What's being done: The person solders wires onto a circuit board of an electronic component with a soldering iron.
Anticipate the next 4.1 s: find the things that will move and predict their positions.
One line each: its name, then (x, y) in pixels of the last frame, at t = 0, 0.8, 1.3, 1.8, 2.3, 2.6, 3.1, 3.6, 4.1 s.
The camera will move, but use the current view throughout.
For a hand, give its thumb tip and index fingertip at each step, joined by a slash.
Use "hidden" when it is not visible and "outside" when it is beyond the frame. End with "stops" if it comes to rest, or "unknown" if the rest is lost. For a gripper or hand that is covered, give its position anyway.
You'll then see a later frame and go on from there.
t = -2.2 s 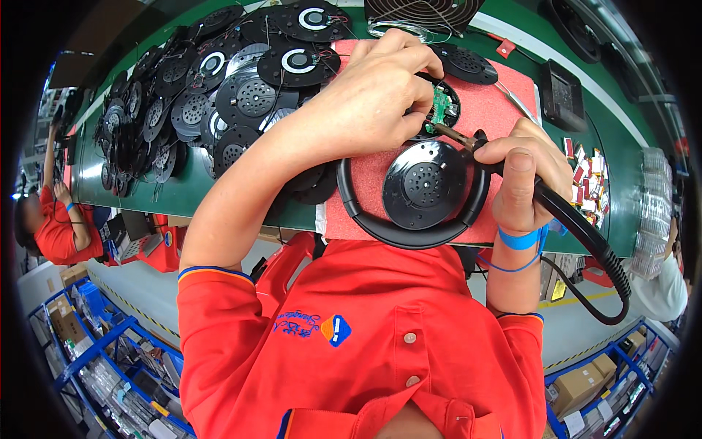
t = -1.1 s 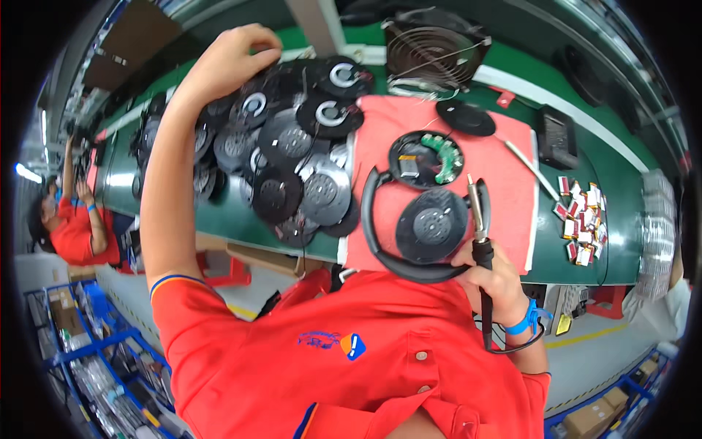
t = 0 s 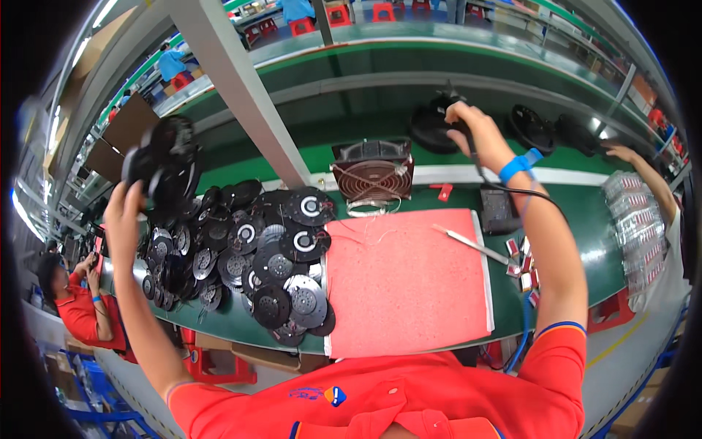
soldering iron: (461, 123) (497, 238) (499, 233) (449, 242) (450, 244) (453, 241) (458, 231) (444, 236) (446, 235)
black headphones with open earcup: (162, 165) (399, 299) stops
black speaker disc with wires: (304, 241) (304, 241) (304, 241) (315, 206) (346, 279) (369, 328) (377, 320) (371, 307) (371, 311)
left hand: (135, 189)/(138, 192) (358, 277)/(352, 259) (347, 262)/(348, 250) (327, 234)/(326, 227) (386, 280)/(375, 285) (406, 287)/(392, 294) (414, 272)/(410, 271) (408, 251)/(408, 251) (409, 255)/(409, 254)
right hand: (453, 133)/(452, 118) (488, 244)/(485, 234) (498, 241)/(495, 231) (435, 263)/(434, 249) (423, 275)/(433, 251) (421, 274)/(439, 248) (428, 253)/(440, 234) (418, 256)/(429, 240) (418, 258)/(429, 242)

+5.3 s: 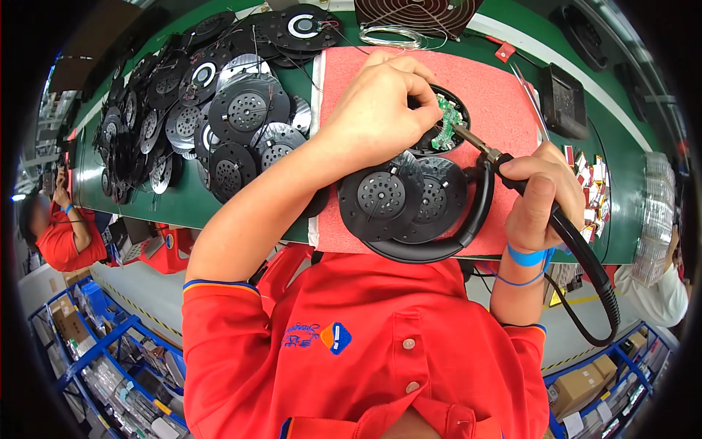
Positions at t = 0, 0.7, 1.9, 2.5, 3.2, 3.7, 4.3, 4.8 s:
right hand: (530, 169)/(513, 167) (517, 160)/(505, 168) (538, 164)/(511, 164) (520, 157)/(502, 158) (526, 159)/(508, 159) (510, 151)/(505, 162) (527, 161)/(514, 162) (537, 162)/(520, 160)

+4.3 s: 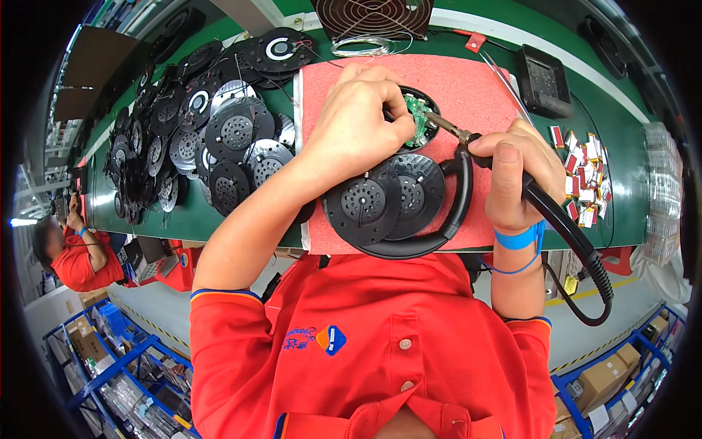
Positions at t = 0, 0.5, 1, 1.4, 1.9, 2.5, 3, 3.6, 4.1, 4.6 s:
soldering iron: (494, 157) (500, 157) (506, 144) (450, 97) (445, 90) (443, 91) (442, 91) (444, 90) (436, 92) (446, 91)
left hand: (401, 120)/(394, 116) (401, 113)/(397, 107) (407, 116)/(403, 112) (410, 117)/(407, 112) (413, 110)/(410, 105) (416, 109)/(414, 99) (415, 112)/(416, 100) (416, 109)/(411, 99) (415, 111)/(413, 95) (410, 112)/(418, 95)
right hand: (493, 142)/(484, 146) (504, 141)/(490, 144) (513, 143)/(496, 119) (427, 125)/(430, 108) (428, 118)/(424, 99) (430, 119)/(418, 99) (430, 119)/(419, 98) (430, 117)/(419, 93) (426, 116)/(416, 87) (429, 115)/(423, 93)

